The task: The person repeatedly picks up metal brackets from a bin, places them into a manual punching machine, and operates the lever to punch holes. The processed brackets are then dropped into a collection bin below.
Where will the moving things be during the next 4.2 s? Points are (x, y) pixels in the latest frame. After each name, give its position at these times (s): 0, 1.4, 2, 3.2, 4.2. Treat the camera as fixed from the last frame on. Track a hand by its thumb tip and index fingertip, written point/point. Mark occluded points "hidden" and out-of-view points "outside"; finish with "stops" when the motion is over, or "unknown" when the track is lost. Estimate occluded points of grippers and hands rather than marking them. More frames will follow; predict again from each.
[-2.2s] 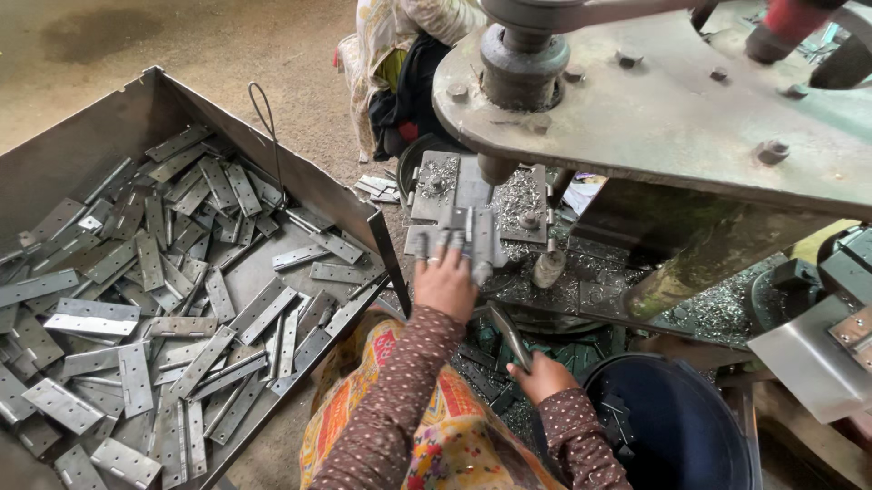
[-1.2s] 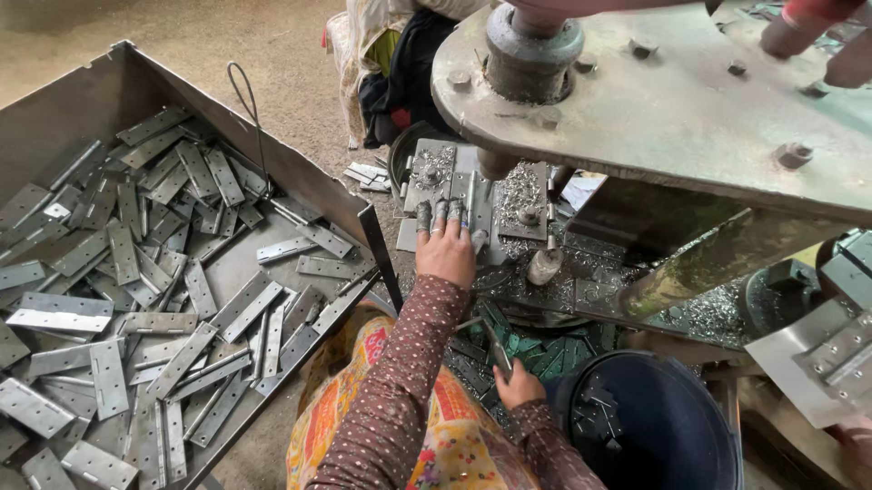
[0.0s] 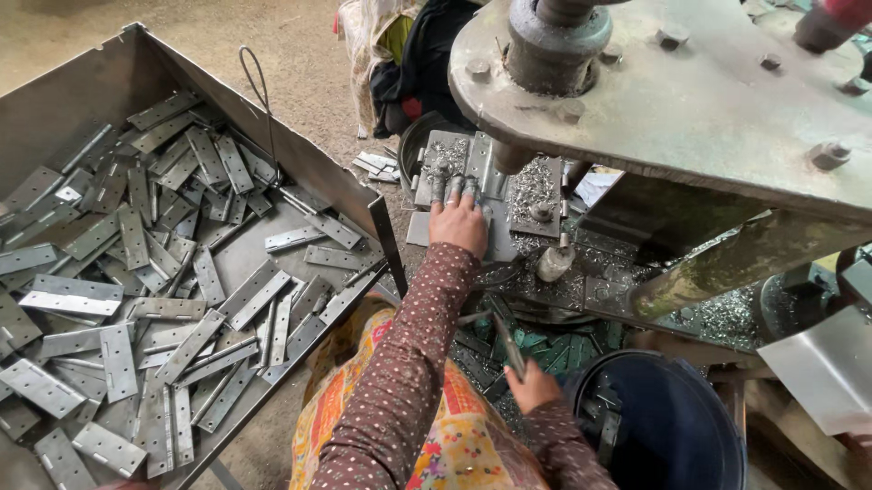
metal machine lever: (511, 347) (517, 319) (519, 324) (525, 319) (519, 344)
steel hinge with holes: (260, 299) (260, 299) (260, 299) (280, 264) (492, 212)
left hand: (479, 220)/(474, 221) (336, 270)/(332, 262) (435, 264)/(428, 228) (267, 280)/(252, 262) (487, 244)/(478, 234)
right hand: (507, 364)/(523, 368) (512, 346)/(537, 348) (513, 344)/(538, 347) (519, 345)/(541, 352) (513, 361)/(529, 360)

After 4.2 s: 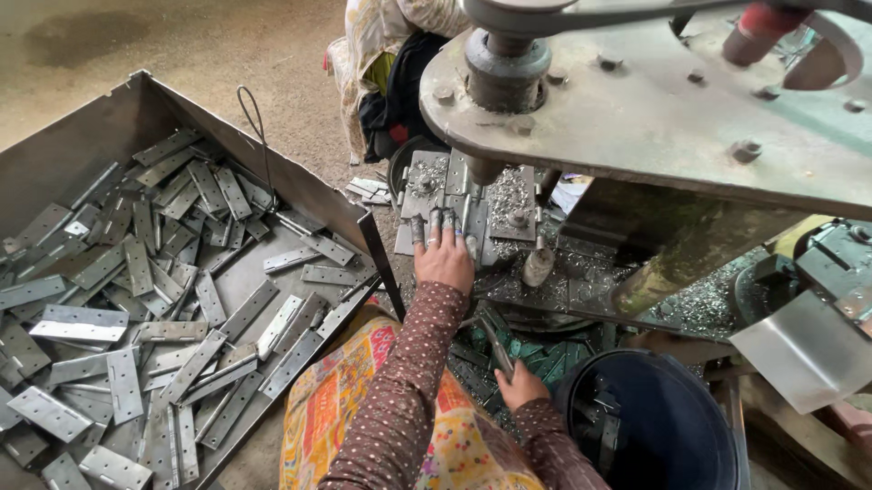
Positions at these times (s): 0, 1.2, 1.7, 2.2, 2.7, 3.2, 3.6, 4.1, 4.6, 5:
metal machine lever: (500, 353) (496, 345) (499, 341) (496, 347) (504, 338) (506, 334) (502, 335) (495, 349) (490, 353) (499, 336)
steel hinge with holes: (463, 223) (457, 194) (457, 184) (459, 187) (499, 275) (444, 212) (463, 234) (463, 229) (460, 228) (461, 217)
left hand: (461, 253)/(453, 245) (458, 236)/(454, 232) (458, 225)/(453, 225) (460, 221)/(452, 219) (480, 293)/(477, 287) (460, 219)/(449, 214) (469, 265)/(450, 250) (466, 261)/(456, 255) (460, 257)/(452, 255) (466, 243)/(452, 246)
right hand: (494, 369)/(511, 368) (496, 371)/(514, 373) (500, 377)/(521, 382) (494, 373)/(511, 377) (500, 359)/(523, 358) (500, 362)/(522, 352) (499, 362)/(522, 364) (493, 372)/(510, 373) (492, 366)/(507, 363) (500, 369)/(517, 370)

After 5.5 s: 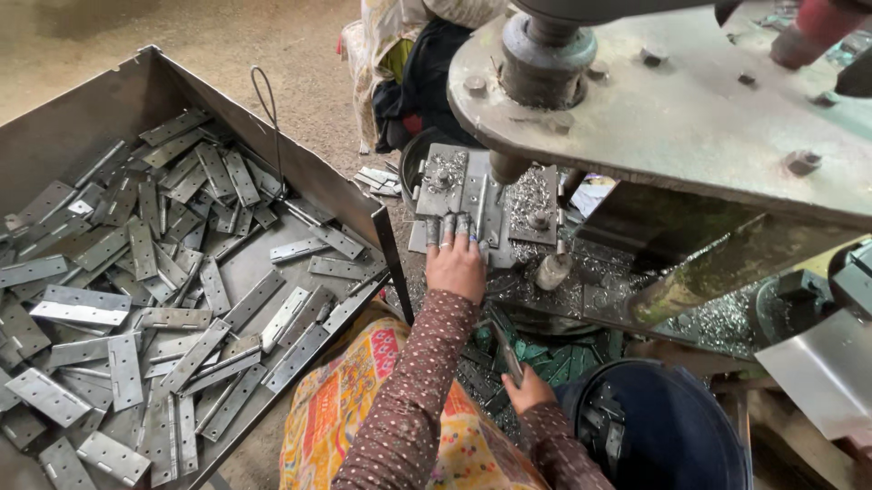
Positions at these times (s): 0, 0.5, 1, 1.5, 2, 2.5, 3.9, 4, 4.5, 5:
metal machine lever: (507, 353) (508, 348) (506, 352) (508, 354) (520, 332) (521, 331) (513, 340) (516, 340) (504, 354) (506, 354)
steel hinge with holes: (480, 210) (484, 195) (487, 191) (494, 180) (481, 170) stops
shiny steel hinge with holes: (285, 318) (285, 318) (285, 318) (285, 318) (285, 318) (290, 295) (478, 246) (480, 242) (481, 224) (481, 209)
left hand: (481, 252)/(471, 247) (482, 235)/(476, 232) (483, 237)/(476, 234) (486, 222)/(478, 222) (354, 276)/(353, 260) (272, 313)/(267, 297) (492, 274)/(463, 256) (486, 275)/(470, 264) (477, 263)/(469, 246) (474, 244)/(470, 236)

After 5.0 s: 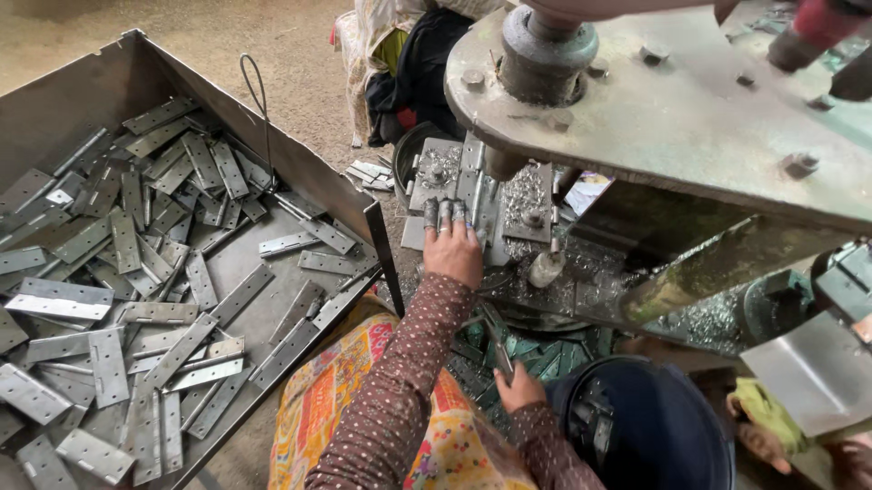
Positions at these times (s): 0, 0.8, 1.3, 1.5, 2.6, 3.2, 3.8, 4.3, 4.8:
metal machine lever: (500, 351) (505, 347) (496, 353) (501, 349) (515, 331) (503, 347) (506, 344) (497, 350) (504, 344)
shiny steel hinge with holes: (477, 206) (484, 182) (483, 178) (484, 172) (480, 225) (485, 220) (481, 200) (474, 201) (480, 183)
left hand: (470, 241)/(465, 232) (478, 241)/(473, 238) (474, 214)/(471, 212) (475, 211)/(471, 211) (481, 249)/(456, 247) (479, 258)/(472, 245) (477, 231)/(472, 222) (476, 237)/(470, 228) (477, 225)/(474, 222)
right hand: (497, 368)/(514, 367) (497, 370)/(514, 365) (496, 370)/(509, 367) (498, 367)/(513, 368) (511, 363)/(534, 369) (500, 365)/(516, 359) (503, 366)/(521, 365) (498, 364)/(514, 362) (504, 370)/(520, 372)

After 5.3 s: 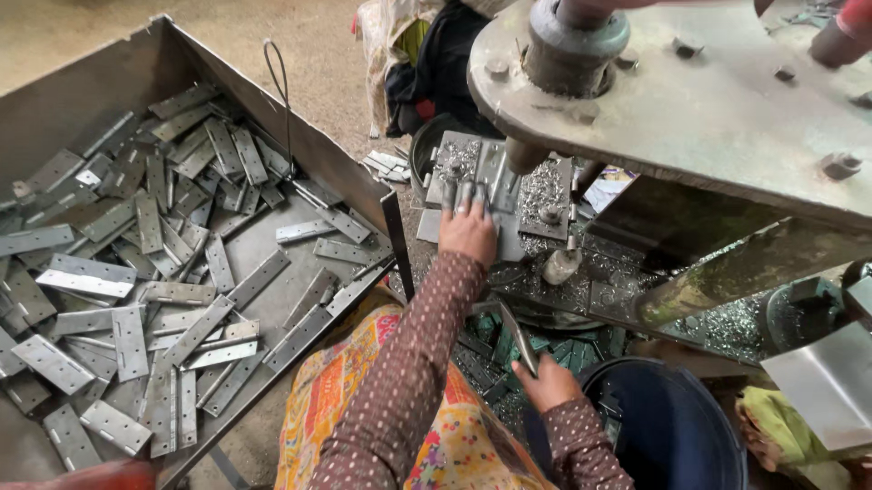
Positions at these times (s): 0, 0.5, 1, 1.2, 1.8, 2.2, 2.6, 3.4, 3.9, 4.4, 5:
metal machine lever: (519, 339) (518, 339) (533, 326) (530, 326) (529, 323) (532, 326) (533, 322) (526, 333) stops
shiny steel hinge with holes: (497, 177) (501, 159) stops
steel hinge with holes: (297, 339) (297, 339) (297, 339) (297, 339) (298, 286) (304, 289) (297, 289) (477, 223) (495, 234) (498, 212) (493, 218)
dark steel hinge: (311, 298) (311, 298) (311, 298) (311, 298) (320, 280) (327, 284) (327, 290) (322, 301) stops
left hand: (490, 222)/(488, 218) (479, 237)/(478, 225) (298, 327)/(298, 315) (301, 328)/(295, 322) (299, 310)/(298, 302) (307, 316)/(299, 300) (292, 305)/(292, 296) (461, 252)/(453, 223) (501, 273)/(484, 275) (494, 248)/(488, 249) (489, 252)/(484, 250)
right hand: (517, 371)/(533, 374) (512, 360)/(531, 358) (521, 351)/(542, 362) (522, 351)/(541, 359) (521, 349)/(541, 357) (523, 349)/(542, 359) (525, 348)/(543, 357) (521, 360)/(542, 361) (518, 361)/(542, 369) (516, 363)/(536, 372) (518, 365)/(534, 368)

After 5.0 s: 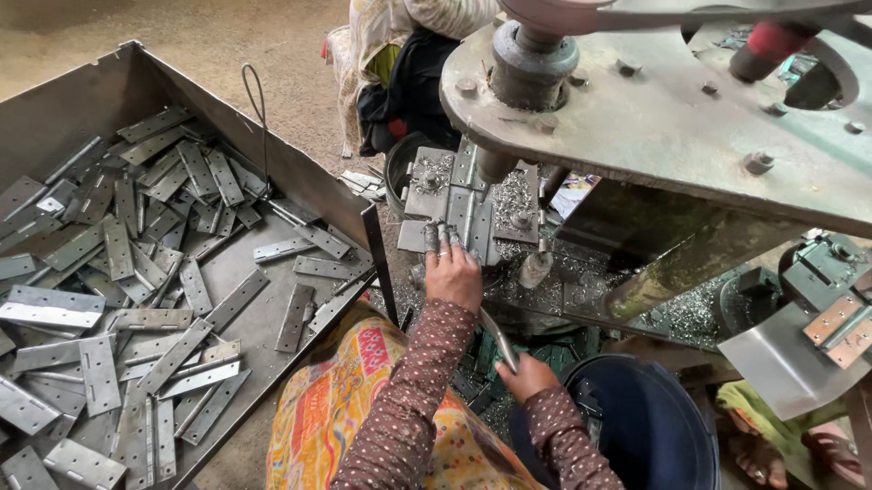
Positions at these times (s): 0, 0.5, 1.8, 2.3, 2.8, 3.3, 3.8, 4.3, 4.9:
steel hinge with holes: (467, 225) (471, 222) (473, 206) (476, 187) (472, 183) (489, 249) (484, 207) (477, 231) (474, 222)
left hand: (465, 259)/(460, 257) (472, 249)/(464, 251) (470, 238)/(466, 231) (470, 238)/(467, 240) (464, 215)/(463, 216) (483, 287)/(479, 274) (495, 216)/(485, 217) (479, 264)/(468, 249) (471, 249)/(469, 241)
right hand: (498, 368)/(513, 370) (498, 366)/(514, 370) (504, 367)/(517, 366) (494, 363)/(509, 361) (488, 365)/(503, 364) (507, 357)/(527, 363) (511, 358)/(531, 365) (508, 363)/(529, 372) (501, 369)/(517, 372)

